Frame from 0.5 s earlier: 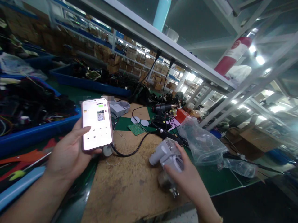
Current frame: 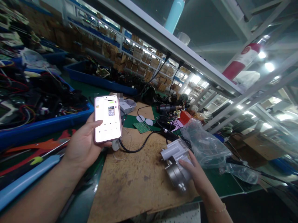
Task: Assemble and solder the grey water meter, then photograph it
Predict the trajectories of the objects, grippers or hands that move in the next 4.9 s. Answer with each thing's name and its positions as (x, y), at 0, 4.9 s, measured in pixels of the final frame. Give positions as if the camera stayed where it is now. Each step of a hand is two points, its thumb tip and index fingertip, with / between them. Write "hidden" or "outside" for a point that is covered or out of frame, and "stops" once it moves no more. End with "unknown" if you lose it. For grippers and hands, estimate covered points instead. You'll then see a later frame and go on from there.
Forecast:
grey water meter: (177, 164) (258, 221)
right hand: (181, 158)/(185, 147) (237, 206)/(214, 179)

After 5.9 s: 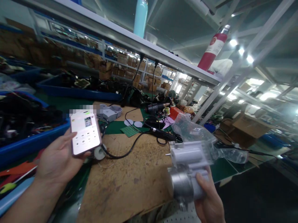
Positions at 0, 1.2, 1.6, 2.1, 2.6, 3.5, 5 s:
grey water meter: (189, 170) (164, 154) stops
right hand: (198, 171)/(197, 155) (161, 160)/(166, 140) (161, 159)/(166, 141) (161, 151)/(169, 140) (161, 152)/(172, 139) stops

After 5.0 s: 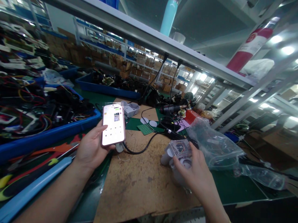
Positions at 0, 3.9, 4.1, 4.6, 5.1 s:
smartphone with lit screen: (113, 125) (71, 168) stops
left hand: (109, 126)/(113, 115) (122, 201)/(120, 184) (142, 197)/(142, 185) (143, 192)/(146, 185) (141, 193)/(145, 188)
right hand: (177, 156)/(190, 143) (175, 221)/(171, 222) outside/(182, 222) (179, 166)/(195, 144) (171, 163)/(183, 142)

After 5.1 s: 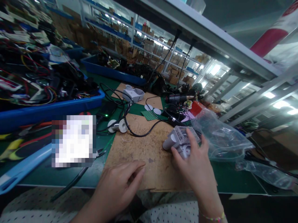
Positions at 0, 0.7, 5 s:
grey water meter: (181, 143) (183, 145) (214, 165)
right hand: (174, 147)/(189, 129) (182, 143)/(192, 128) (220, 173)/(236, 151)

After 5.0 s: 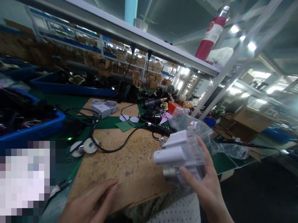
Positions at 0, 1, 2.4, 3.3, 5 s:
grey water meter: (182, 158) (159, 151) (162, 154) (163, 158) (154, 153)
left hand: (115, 192)/(117, 182) (116, 190)/(119, 184) (167, 180)/(170, 170) (163, 177)/(163, 165) (151, 163)/(152, 146)
right hand: (182, 164)/(195, 141) (156, 158)/(163, 134) (163, 181)/(163, 169) (162, 182)/(163, 170) (150, 165)/(156, 138)

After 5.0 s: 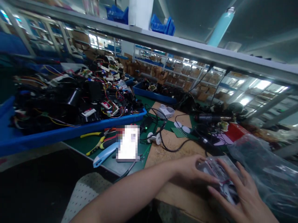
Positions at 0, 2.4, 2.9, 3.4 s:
grey water meter: (219, 178) (250, 222) (232, 193) (221, 174)
left hand: (220, 187)/(213, 167) (207, 152)/(206, 155) (195, 144)/(197, 150) (212, 158)/(212, 152)
right hand: (213, 187)/(221, 161) outside/(257, 193) unknown

